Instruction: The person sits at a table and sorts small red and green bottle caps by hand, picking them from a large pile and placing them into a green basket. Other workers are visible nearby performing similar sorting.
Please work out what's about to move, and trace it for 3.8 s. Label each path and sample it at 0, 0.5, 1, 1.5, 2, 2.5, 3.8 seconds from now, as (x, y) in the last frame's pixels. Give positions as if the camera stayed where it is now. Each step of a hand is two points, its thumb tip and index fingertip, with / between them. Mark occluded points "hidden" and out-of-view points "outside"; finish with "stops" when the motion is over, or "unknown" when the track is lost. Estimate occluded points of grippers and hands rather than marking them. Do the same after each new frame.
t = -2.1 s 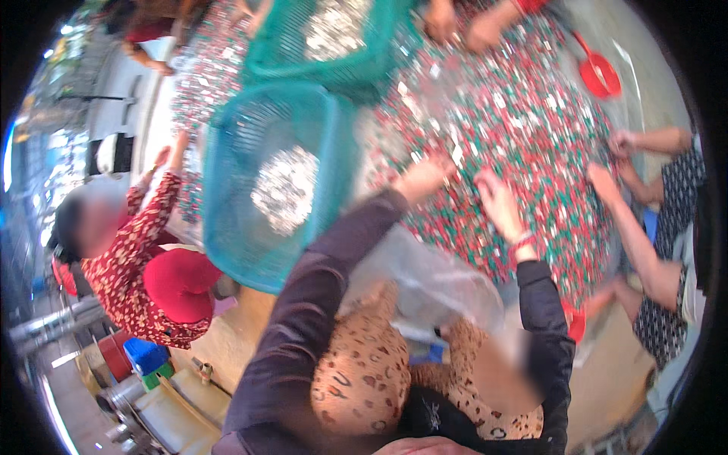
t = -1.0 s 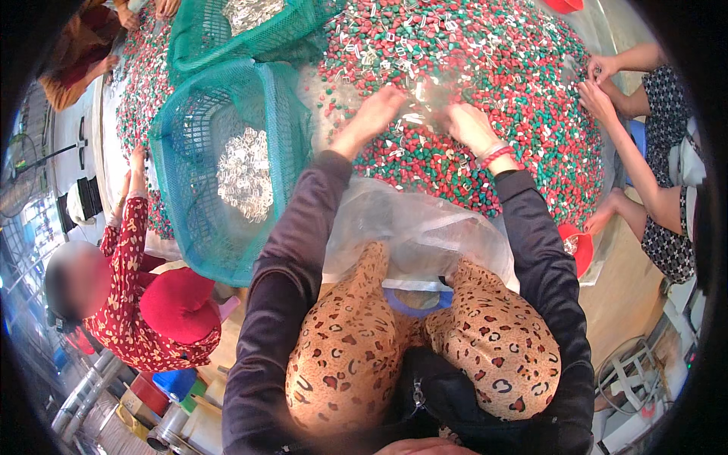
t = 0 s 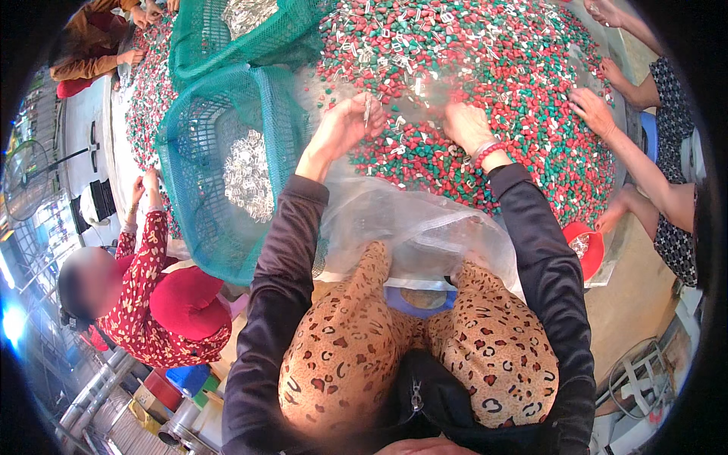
handful of silver metal buckles: (367, 109) (388, 127) hidden hidden hidden hidden hidden
handful of thin silver metal pieces: hidden (507, 131) (517, 143) (527, 155) (537, 167) hidden hidden
left hand: (364, 96)/(367, 113) (391, 112)/(399, 115) (395, 138)/(386, 136) (401, 156)/(391, 149) (387, 137)/(387, 135) (375, 87)/(382, 96) (391, 109)/(383, 107)
right hand: (453, 118)/(453, 117) (509, 122)/(510, 134) (429, 162)/(431, 164) (428, 179)/(431, 179) (540, 139)/(537, 156) (460, 117)/(463, 106) (488, 126)/(487, 133)

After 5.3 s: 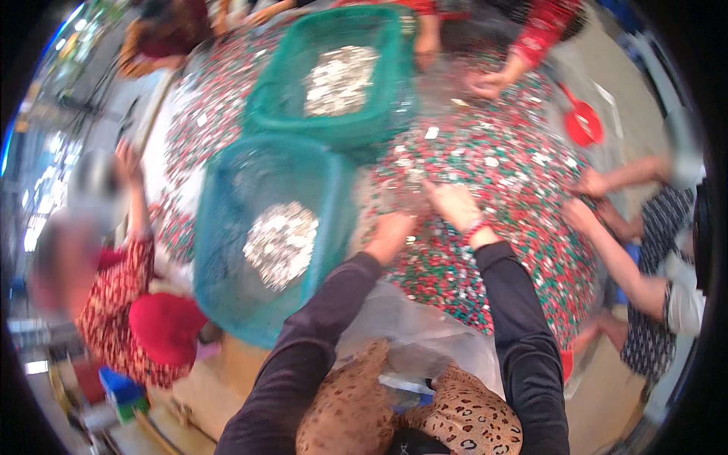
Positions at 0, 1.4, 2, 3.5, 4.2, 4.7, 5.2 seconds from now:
left hand: (404, 230)/(403, 228) (477, 298)/(477, 284) (274, 294)/(268, 268) (300, 253)/(279, 234) (292, 250)/(264, 239) (295, 262)/(272, 240) (294, 271)/(278, 253)
right hand: (437, 196)/(427, 180) (486, 264)/(471, 256) (497, 323)/(486, 330) (483, 325)/(478, 336) (497, 317)/(494, 342) (494, 315)/(494, 345) (490, 316)/(484, 326)

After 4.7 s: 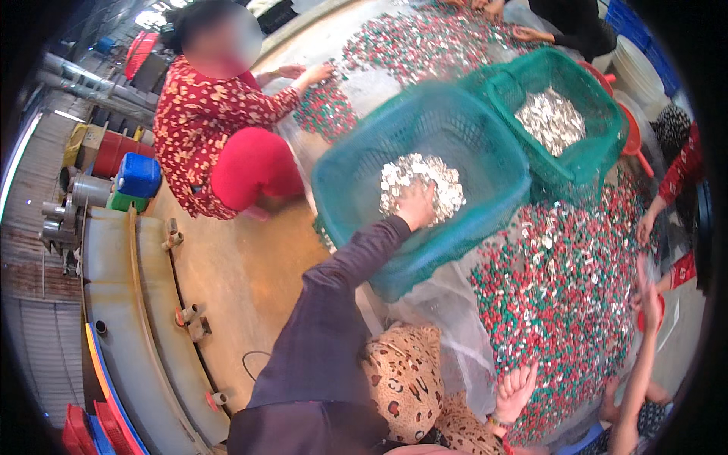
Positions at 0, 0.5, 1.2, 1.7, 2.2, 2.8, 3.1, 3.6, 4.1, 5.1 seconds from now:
handful of thin silver metal pieces: (515, 387) (516, 381) (518, 371) (573, 321) (536, 264) hidden hidden hidden hidden hidden
left hand: (432, 214)/(428, 183) (424, 219)/(420, 195) (439, 203)/(435, 199) (553, 253)/(563, 275) (544, 244)/(552, 248) (570, 94)/(569, 86) (560, 174)/(574, 151) (595, 200)/(601, 183) (564, 282)/(568, 273) (540, 271)/(547, 273)
right hand: (538, 363)/(524, 383) (531, 363)/(526, 365) (524, 363)/(522, 350) (591, 310)/(576, 300) (583, 319)/(586, 300) (588, 382)/(587, 367) (584, 384)/(583, 369) (579, 365)/(587, 355) (562, 371)/(582, 363) (540, 340)/(540, 333)

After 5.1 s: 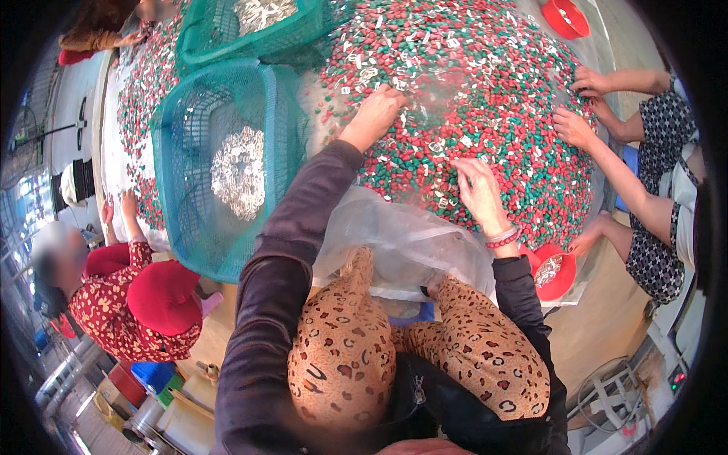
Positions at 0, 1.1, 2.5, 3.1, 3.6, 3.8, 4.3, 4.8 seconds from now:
left hand: (391, 109)/(402, 102) (416, 109)/(425, 104) (385, 112)/(381, 115) (397, 107)/(389, 107) outside/(271, 4) (313, 11)/(314, 12) (382, 92)/(373, 89) (390, 131)/(387, 127)
right hand: (462, 174)/(455, 166) (482, 188)/(479, 179) (449, 149)/(450, 144) (437, 149)/(420, 125) (445, 128)/(438, 94) (445, 122)/(432, 93) (427, 167)/(414, 149) (421, 112)/(423, 107)

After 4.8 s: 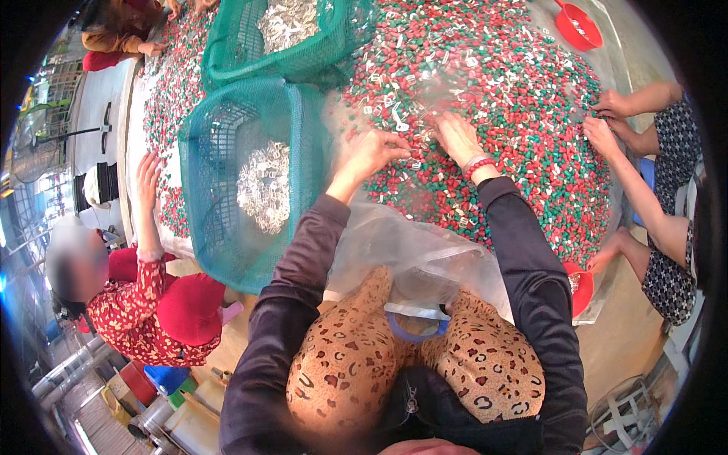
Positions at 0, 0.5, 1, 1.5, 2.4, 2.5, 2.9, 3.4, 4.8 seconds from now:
handful of silver metal buckles: hidden (379, 148) hidden hidden hidden hidden (363, 111) hidden hidden
left hand: (408, 152)/(405, 149) (376, 135)/(386, 142) (411, 129)/(407, 127) (397, 127)/(390, 123) (427, 151)/(424, 148) (417, 146)/(414, 144) (370, 89)/(375, 104) (393, 139)/(400, 132) (440, 169)/(445, 162)
right hand: (438, 133)/(440, 128) (441, 152)/(441, 151) (440, 155)/(437, 147) (453, 163)/(450, 158) (447, 135)/(451, 128) (443, 141)/(448, 135) (446, 149)/(447, 146) (518, 167)/(513, 170) (469, 156)/(471, 153)

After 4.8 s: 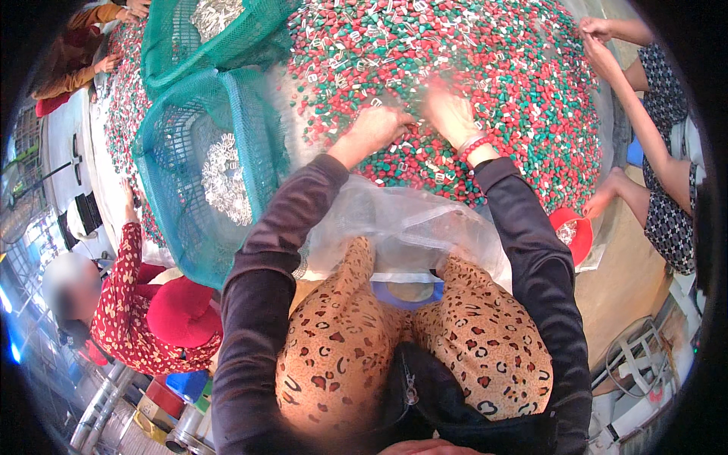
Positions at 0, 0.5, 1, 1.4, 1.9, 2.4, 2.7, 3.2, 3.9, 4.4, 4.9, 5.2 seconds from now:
handful of silver metal buckles: hidden hidden hidden (317, 98) (323, 103) (329, 110) (334, 114) hidden hidden (309, 103) (322, 109) (330, 112)
left hand: (403, 126)/(408, 118) (388, 101)/(396, 91) (386, 97)/(387, 93) (315, 73)/(330, 88) (369, 94)/(379, 90) (370, 96)/(364, 88) (333, 102)/(345, 103) (358, 108)/(369, 118) (361, 104)/(355, 105) (306, 81)/(322, 91) (363, 99)/(354, 98) (325, 88)/(334, 100)
right hand: (434, 107)/(436, 104) (471, 96)/(467, 99) (528, 105)/(522, 125) (447, 126)/(449, 124) (434, 130)/(432, 126) (412, 168)/(396, 157) (460, 124)/(457, 104) (406, 125)/(406, 123) (422, 136)/(419, 129) (447, 99)/(446, 118) (481, 97)/(472, 98) (440, 167)/(452, 147)

